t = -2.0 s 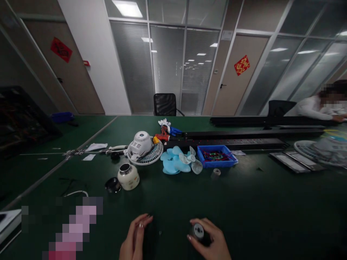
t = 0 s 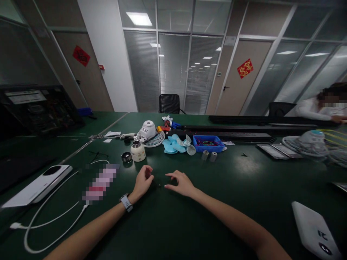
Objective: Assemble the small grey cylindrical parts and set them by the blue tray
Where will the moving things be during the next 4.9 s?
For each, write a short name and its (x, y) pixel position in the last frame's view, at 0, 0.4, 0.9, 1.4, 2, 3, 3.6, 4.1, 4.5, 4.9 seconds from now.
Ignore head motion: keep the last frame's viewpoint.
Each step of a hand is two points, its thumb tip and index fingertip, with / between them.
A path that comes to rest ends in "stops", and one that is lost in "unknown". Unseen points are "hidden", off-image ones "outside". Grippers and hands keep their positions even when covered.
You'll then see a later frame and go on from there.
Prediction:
grey metal cylinder: (205, 155) (205, 155) (205, 155) (205, 155) (205, 155) (190, 169) (174, 181) (173, 182) (178, 177) (204, 155)
tiny dark metal insert: (160, 186) (176, 169) (215, 154) (214, 152) hidden hidden hidden hidden hidden hidden
left hand: (152, 177)/(153, 172) (152, 176)/(153, 171) (152, 176)/(153, 172) (153, 177)/(154, 172) (153, 177)/(155, 172) (159, 176)/(159, 173) (174, 181)/(173, 172) (160, 184)/(158, 172) (151, 170)/(152, 177) (152, 172)/(154, 178)
right hand: (168, 187)/(167, 175) (179, 169)/(178, 167) (217, 152)/(217, 153) (215, 152)/(215, 152) (214, 151)/(213, 152) (190, 173)/(191, 166) (170, 190)/(173, 182) (169, 191)/(171, 181) (176, 181)/(176, 175) (200, 156)/(203, 153)

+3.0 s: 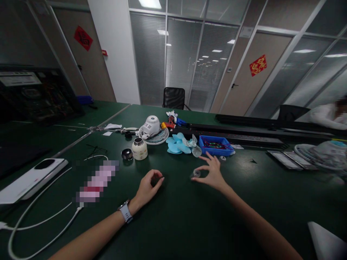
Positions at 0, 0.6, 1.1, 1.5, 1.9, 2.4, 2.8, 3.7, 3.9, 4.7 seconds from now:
grey metal cylinder: (196, 174) (179, 187) (177, 188) (183, 183) (211, 159) stops
tiny dark metal insert: hidden hidden (163, 185) (160, 186) (160, 186) (160, 186) (160, 183) (210, 155) (210, 154) hidden
left hand: (162, 180)/(162, 177) (179, 188)/(178, 178) (162, 188)/(161, 175) (153, 172)/(154, 180) (154, 174)/(156, 181) (152, 174)/(152, 185) (153, 175)/(152, 185) (155, 175)/(155, 182) stops
right hand: (196, 179)/(197, 171) (173, 196)/(177, 188) (172, 198)/(175, 187) (180, 188)/(181, 179) (206, 159)/(210, 156) (182, 182)/(182, 170) (164, 183)/(162, 181) (212, 156)/(211, 156) (212, 157)/(211, 154) (217, 164)/(221, 162)

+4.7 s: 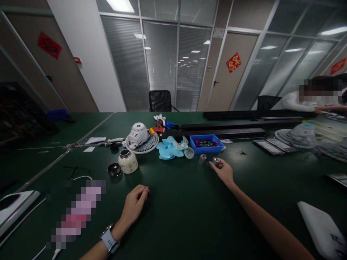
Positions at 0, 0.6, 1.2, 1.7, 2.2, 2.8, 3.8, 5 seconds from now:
grey metal cylinder: (216, 162) (169, 191) (168, 191) (183, 181) (216, 158) stops
tiny dark metal insert: hidden hidden hidden hidden (153, 195) (153, 195) (214, 154) hidden
left hand: (148, 188)/(149, 196) (163, 194)/(166, 187) (158, 191)/(155, 181) (151, 191)/(153, 187) (145, 188)/(147, 198) (141, 183)/(141, 194) (145, 185)/(143, 196) (142, 184)/(143, 188)
right hand: (210, 163)/(213, 160) (164, 198)/(163, 188) (165, 199)/(163, 187) (181, 187)/(179, 177) (210, 159)/(212, 156) (155, 203)/(152, 190) (215, 154)/(215, 154) (200, 162)/(199, 156)

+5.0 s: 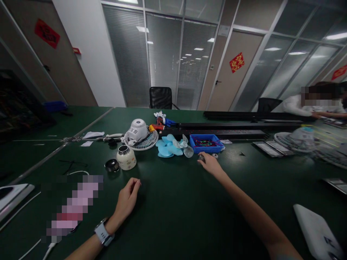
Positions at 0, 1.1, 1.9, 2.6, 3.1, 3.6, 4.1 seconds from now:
grey metal cylinder: (201, 158) (169, 193) (201, 161) stops
tiny dark metal insert: hidden hidden hidden (150, 194) (165, 183) (200, 156) (200, 157)
left hand: (140, 181)/(141, 186) (154, 194)/(150, 182) (154, 201)/(152, 186) (141, 186)/(145, 183) stops
right hand: (199, 161)/(199, 155) (165, 205)/(166, 190) (197, 164)/(200, 161) (151, 199)/(152, 191) (168, 182)/(166, 179) (201, 156)/(200, 156) (202, 156)/(201, 156)

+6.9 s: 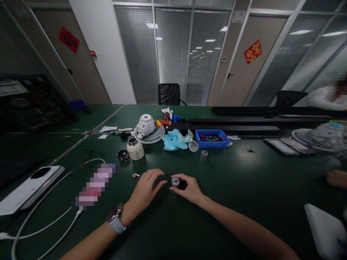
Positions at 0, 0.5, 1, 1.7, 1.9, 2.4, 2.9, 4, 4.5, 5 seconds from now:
grey metal cylinder: (176, 183) (173, 184) (175, 184) (217, 157) (217, 154) stops
grey metal cylinder: (203, 155) (203, 155) (203, 155) (203, 155) (203, 155) (203, 155) (203, 155) (204, 155) (173, 184) (172, 185)
tiny dark metal insert: hidden hidden hidden (158, 185) (158, 185) (158, 185) (215, 149) hidden hidden hidden
left hand: (161, 182)/(162, 176) (170, 182)/(167, 177) (156, 185)/(155, 178) (148, 176)/(148, 172) (148, 176)/(148, 172) (147, 174)/(148, 172) (147, 175)/(148, 172) (147, 175)/(147, 171) (167, 186)/(168, 178) (166, 179)/(166, 177)
right hand: (172, 190)/(171, 178) (172, 192)/(170, 178) (172, 193)/(172, 181) (212, 162)/(214, 155) (214, 156)/(218, 149) (159, 194)/(158, 182) (213, 150)/(213, 150) (200, 156)/(205, 154) (171, 193)/(174, 188) (170, 192)/(169, 187)

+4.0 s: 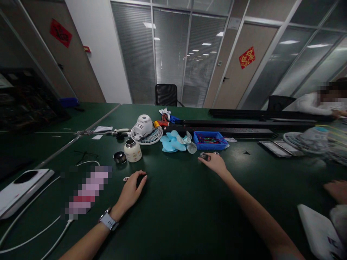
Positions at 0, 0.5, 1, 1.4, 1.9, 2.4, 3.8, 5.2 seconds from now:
grey metal cylinder: (204, 157) (174, 187) (172, 188) (172, 188) (199, 157) stops
tiny dark metal insert: hidden hidden hidden (158, 189) (155, 190) (155, 190) (200, 151) hidden
left hand: (146, 178)/(146, 173) (168, 189)/(169, 181) (167, 182)/(167, 180) (156, 189)/(155, 180) (150, 181)/(152, 178) (148, 179)/(151, 178) (133, 181)/(134, 178) unknown
right hand: (200, 158)/(204, 156) (171, 196)/(174, 191) (170, 195)/(169, 190) (169, 197)/(167, 187) (194, 158)/(197, 159) (164, 188)/(162, 178) (202, 152)/(201, 152) (209, 155)/(209, 148)

